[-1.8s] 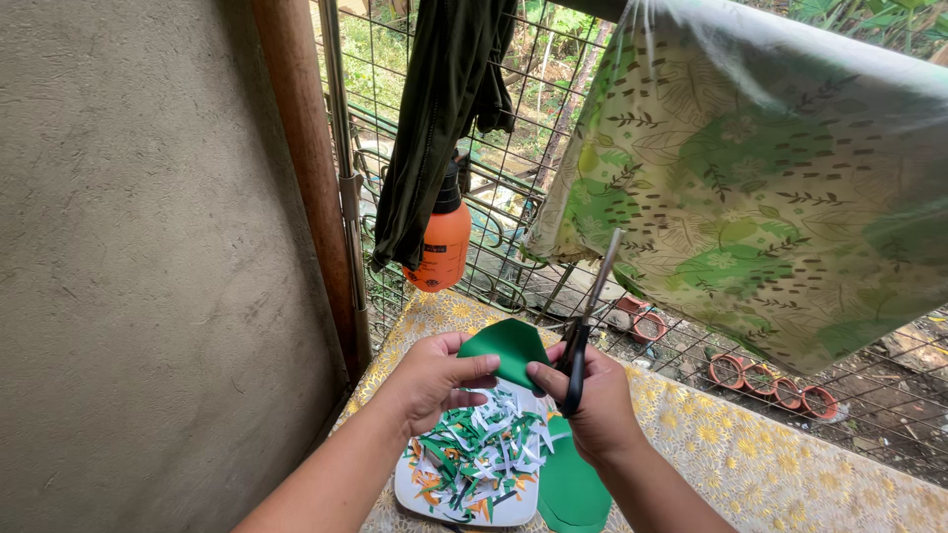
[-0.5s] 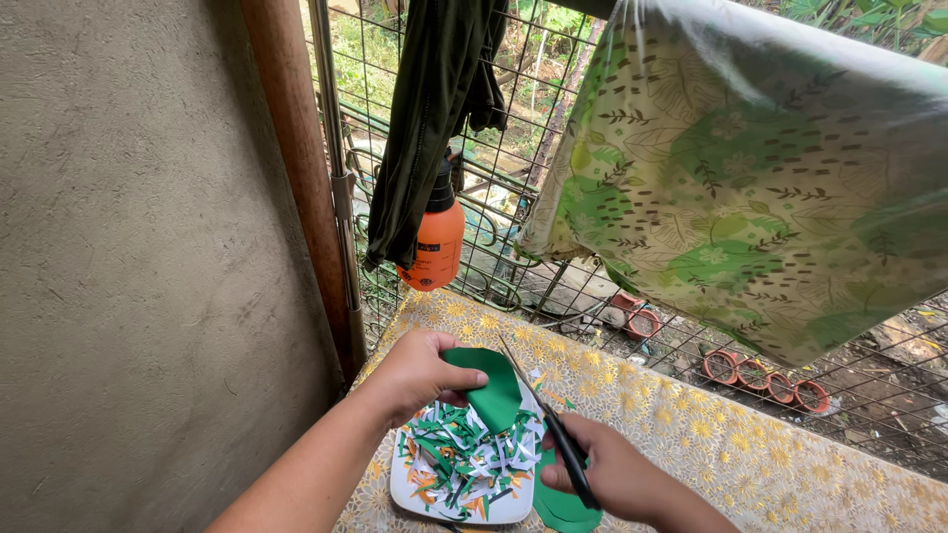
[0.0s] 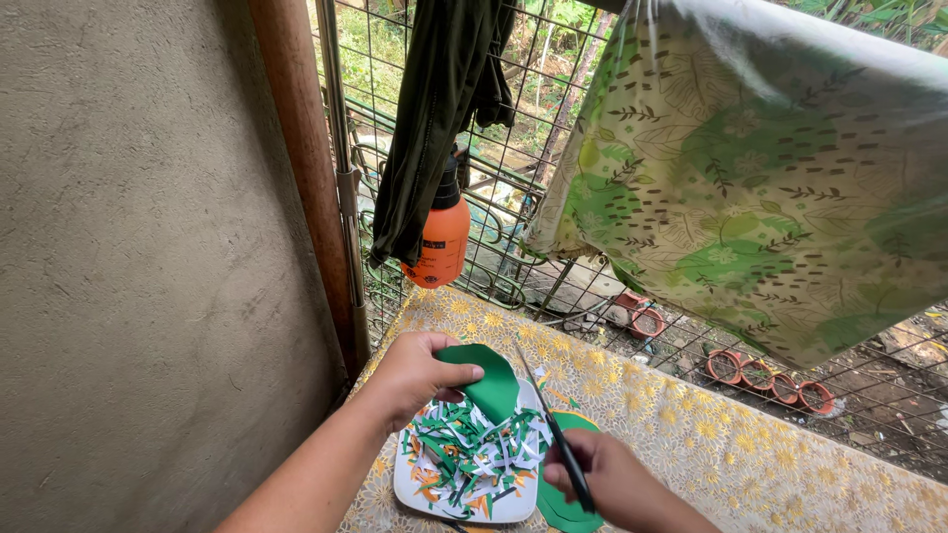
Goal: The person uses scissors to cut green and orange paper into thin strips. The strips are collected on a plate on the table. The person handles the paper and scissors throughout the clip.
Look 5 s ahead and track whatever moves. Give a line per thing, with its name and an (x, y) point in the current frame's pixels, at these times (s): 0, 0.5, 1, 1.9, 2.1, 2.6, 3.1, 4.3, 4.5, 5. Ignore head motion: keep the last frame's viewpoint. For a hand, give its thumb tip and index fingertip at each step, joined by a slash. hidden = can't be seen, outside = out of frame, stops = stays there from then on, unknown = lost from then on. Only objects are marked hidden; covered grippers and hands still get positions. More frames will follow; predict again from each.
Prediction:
black-handled scissors: (554, 425) (543, 432) (535, 428) (509, 418) (519, 399) (516, 412) (516, 423) (511, 410) (514, 415) (516, 382)
folded green paper piece: (486, 378) (488, 376) (486, 391) (481, 353) (481, 348) (471, 348) (466, 349) (477, 358) (474, 358) (475, 327)
left hand: (478, 373)/(472, 365) (481, 371)/(475, 369) (483, 386)/(478, 376) (470, 350)/(465, 353) (474, 350)/(469, 352) (466, 350)/(458, 357) (463, 352)/(456, 358) (478, 361)/(469, 370) (476, 362)/(468, 369) (476, 330)/(468, 333)
right hand: (542, 475)/(550, 472) (532, 477)/(548, 484) (523, 481)/(533, 474) (498, 449)/(495, 462) (505, 427)/(503, 450) (498, 446)/(498, 459) (502, 457)/(503, 477) (497, 439)/(497, 466) (500, 451)/(511, 478) (503, 409)/(506, 435)

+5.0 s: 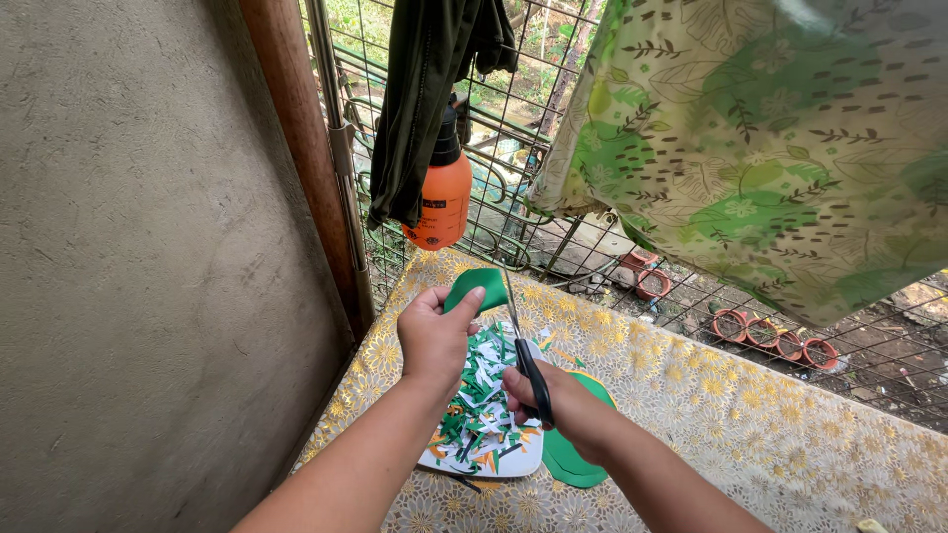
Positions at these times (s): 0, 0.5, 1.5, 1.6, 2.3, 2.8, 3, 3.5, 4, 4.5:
black-handled scissors: (521, 343) (519, 346) (519, 342) (521, 348) (540, 341) (535, 350) (537, 352) (574, 287) (527, 370) (531, 373)
folded green paper piece: (478, 289) (476, 286) (477, 285) (475, 288) (490, 302) (497, 313) (491, 312) (514, 329) (490, 312) (492, 322)
left hand: (480, 291)/(472, 295) (481, 288)/(475, 289) (483, 289)/(477, 292) (481, 292)/(474, 294) (492, 311)/(487, 310) (500, 322)/(486, 320) (496, 321)/(481, 320) (518, 356)/(514, 334) (483, 320)/(479, 320) (487, 331)/(479, 332)
right hand: (508, 370)/(512, 395) (502, 377)/(519, 407) (501, 375)/(520, 403) (506, 380)/(518, 403) (525, 377)/(533, 389) (525, 388)/(538, 399) (528, 393)/(548, 407) (531, 332)/(544, 324) (508, 407)/(516, 417) (513, 411)/(520, 421)

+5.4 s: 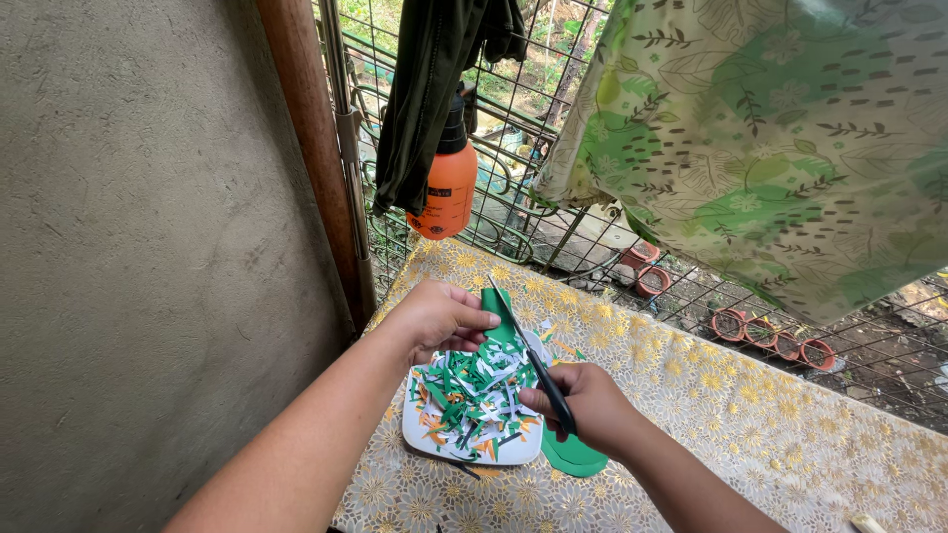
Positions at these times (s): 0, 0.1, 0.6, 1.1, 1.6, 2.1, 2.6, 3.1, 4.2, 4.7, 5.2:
black-handled scissors: (533, 355) (535, 356) (577, 272) (571, 259) (546, 328) (536, 361) (529, 357) (531, 367) (536, 354) (565, 264) (522, 348)
folded green paper piece: (496, 312) (494, 307) (519, 316) (516, 313) (496, 296) (496, 311) (497, 309) (494, 305) (494, 307) (512, 308) (497, 292)
left hand: (495, 322)/(488, 317) (493, 313)/(485, 311) (519, 323)/(516, 318) (505, 313)/(498, 307) (483, 299)/(480, 298) (481, 314)/(477, 312) (490, 315)/(485, 316) (485, 311)/(481, 309) (490, 312)/(483, 308) (499, 320)/(497, 314) (486, 300)/(481, 295)
right hand: (522, 398)/(542, 411) (525, 398)/(546, 412) (539, 328)/(546, 312) (532, 318)/(539, 297) (530, 369)/(532, 370) (528, 400)/(545, 419) (522, 392)/(532, 410) (516, 409)/(524, 410) (519, 390)/(531, 405) (521, 315)/(532, 304) (507, 384)/(509, 396)

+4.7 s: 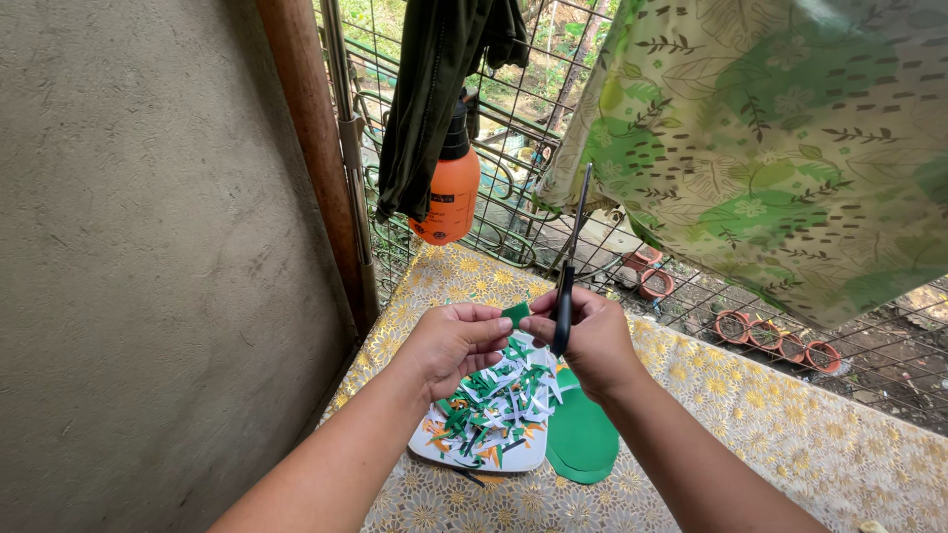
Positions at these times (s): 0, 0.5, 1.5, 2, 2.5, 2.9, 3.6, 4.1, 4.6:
black-handled scissors: (569, 268) (525, 353) (532, 359) (533, 362) (531, 373) (619, 387) (627, 402) (615, 362) (585, 391)
folded green paper piece: (515, 312) (500, 296) (500, 306) (503, 318) hidden hidden hidden hidden hidden
left hand: (502, 325)/(501, 318) (489, 305)/(484, 300) (497, 314)/(493, 308) (496, 322)/(473, 283) (500, 327)/(474, 276) (498, 358)/(500, 354) (428, 372)/(429, 361) (481, 376)/(483, 365) (456, 377)/(459, 366)
right hand: (525, 320)/(535, 308) (511, 389)/(512, 401) (520, 397)/(532, 414) (526, 400)/(537, 414) (525, 416)/(538, 428) (594, 421)/(613, 416) (624, 431)/(630, 428) (603, 394)/(619, 382) (596, 413)/(599, 404)

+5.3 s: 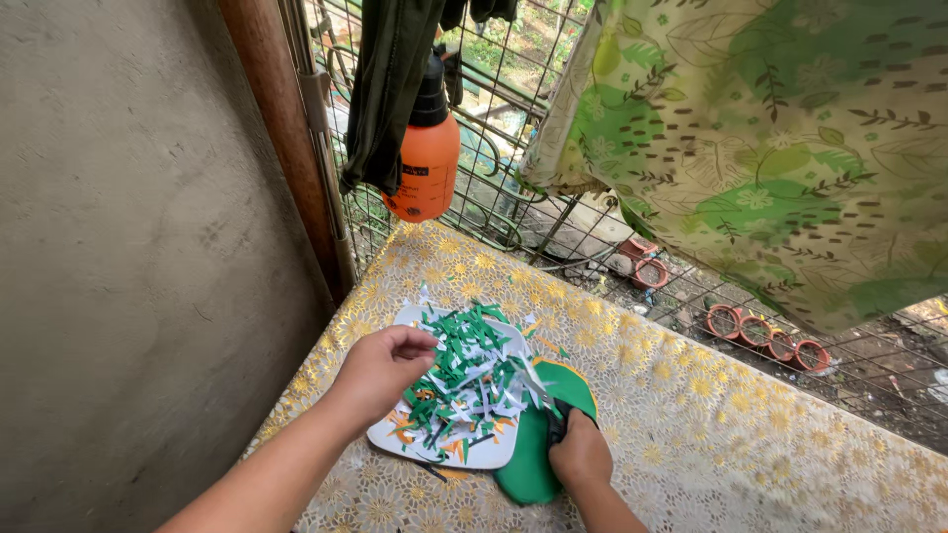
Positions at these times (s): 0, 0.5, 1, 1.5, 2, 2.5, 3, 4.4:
black-handled scissors: (554, 412) (571, 407) (614, 427) (600, 329) (612, 401) (571, 317) (524, 312) (485, 344)
round green paper sheet: (532, 452) (510, 469) (556, 431) (521, 344) (540, 414) (500, 372) (452, 306) (451, 279)
round green paper sheet: hidden hidden (549, 397) (515, 291) (493, 365) stops
left hand: (431, 363)/(435, 349) (452, 519)/(451, 517) (530, 482)/(522, 459) (488, 348)/(486, 345) (502, 400)/(509, 394) (458, 339)/(479, 344) (456, 300)/(482, 342) (479, 296)/(493, 290)
right hand: (565, 440)/(570, 432) (553, 437)/(571, 429) (590, 439)/(593, 430) (565, 358)/(573, 349) (578, 429)/(585, 420) (574, 333)/(546, 348) (516, 323)/(523, 306) (500, 362)/(465, 380)

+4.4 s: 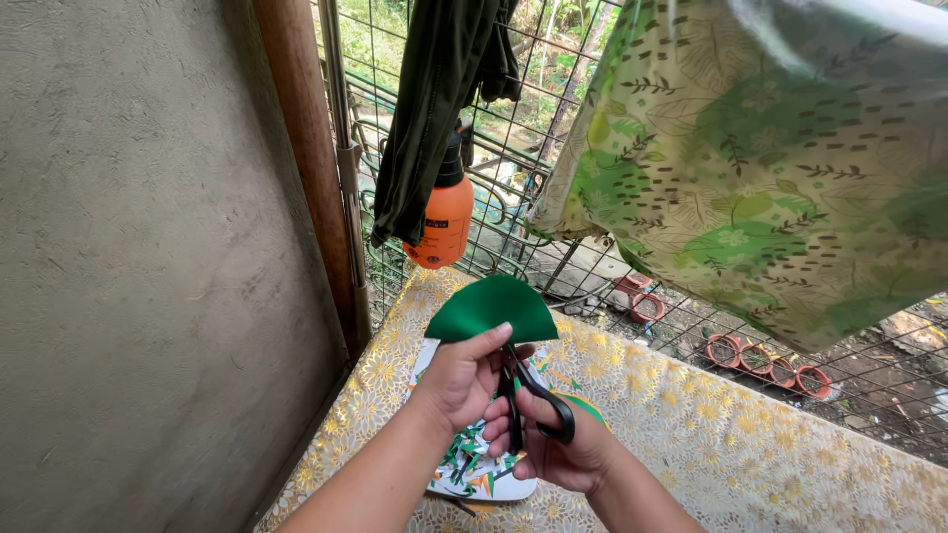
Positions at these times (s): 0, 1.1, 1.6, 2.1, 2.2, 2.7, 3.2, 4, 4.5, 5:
black-handled scissors: (511, 373) (513, 373) (507, 363) (507, 378) (508, 369) (513, 379) (516, 382) (561, 304) (519, 430) (521, 409)
round green paper sheet: (492, 312) (448, 301) (452, 312) (458, 323) (457, 321) (456, 320) (462, 321) (481, 315) (464, 322) (471, 329)
left hand: (504, 330)/(514, 324) (463, 310)/(464, 310) (467, 323)/(465, 317) (477, 337)/(471, 335) (479, 335)/(472, 334) (478, 333)/(471, 334) (486, 336)/(478, 335) (501, 341)/(500, 346) (485, 347)/(482, 351) (491, 359)/(486, 365)
right hand: (527, 388)/(494, 408) (500, 394)/(492, 383) (489, 390)/(494, 380) (488, 403)/(497, 390) (489, 402)/(505, 386) (490, 416)/(517, 369) (489, 422)/(519, 384) (528, 338)/(544, 315) (499, 467)/(506, 433) (499, 448)/(513, 421)

